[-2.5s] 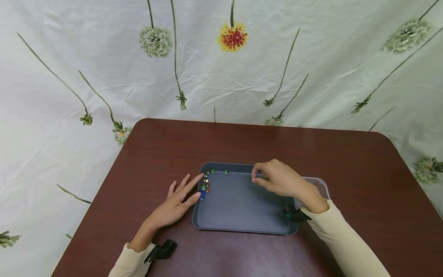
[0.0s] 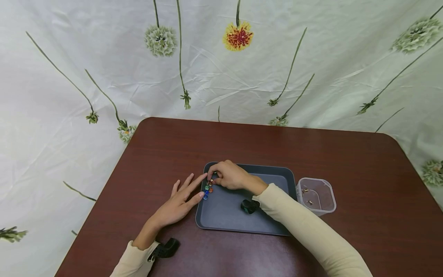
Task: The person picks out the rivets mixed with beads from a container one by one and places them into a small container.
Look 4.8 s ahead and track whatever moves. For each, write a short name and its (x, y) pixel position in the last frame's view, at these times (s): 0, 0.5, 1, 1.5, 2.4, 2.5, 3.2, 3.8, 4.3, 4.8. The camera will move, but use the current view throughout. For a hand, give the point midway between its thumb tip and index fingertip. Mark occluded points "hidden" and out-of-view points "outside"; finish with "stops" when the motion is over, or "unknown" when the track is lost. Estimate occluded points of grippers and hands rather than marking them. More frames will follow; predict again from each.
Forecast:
small gold metal rivet: (210, 181) (211, 181) (214, 180) (221, 180) (231, 184) (234, 187) (256, 182) (281, 184) (300, 187) (311, 188)
right hand: (201, 181) (202, 181) (204, 182) (210, 180) (219, 185) (223, 187) (245, 184) (270, 186) (288, 189) (299, 190)

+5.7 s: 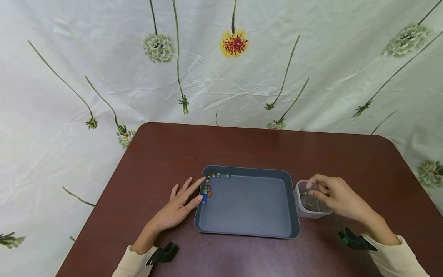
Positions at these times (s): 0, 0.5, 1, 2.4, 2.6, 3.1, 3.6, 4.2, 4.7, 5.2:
small gold metal rivet: (208, 187) (208, 187) (208, 187) (208, 187) (208, 187) (208, 187) (208, 186) (209, 186) (210, 186) (216, 181)
right hand: (298, 192) (292, 190) (277, 186) (222, 183) (213, 183) (199, 185) (198, 185) (198, 187) (199, 187) (203, 185)

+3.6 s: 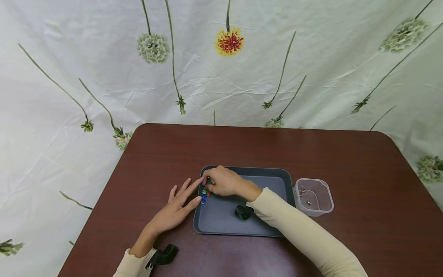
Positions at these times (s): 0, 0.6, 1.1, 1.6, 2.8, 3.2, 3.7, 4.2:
small gold metal rivet: (207, 187) (207, 186) (208, 186) (214, 182) (253, 180) (269, 180) (295, 182) hidden
right hand: (196, 186) (196, 188) (197, 188) (201, 185) (242, 182) (257, 183) (283, 185) unknown

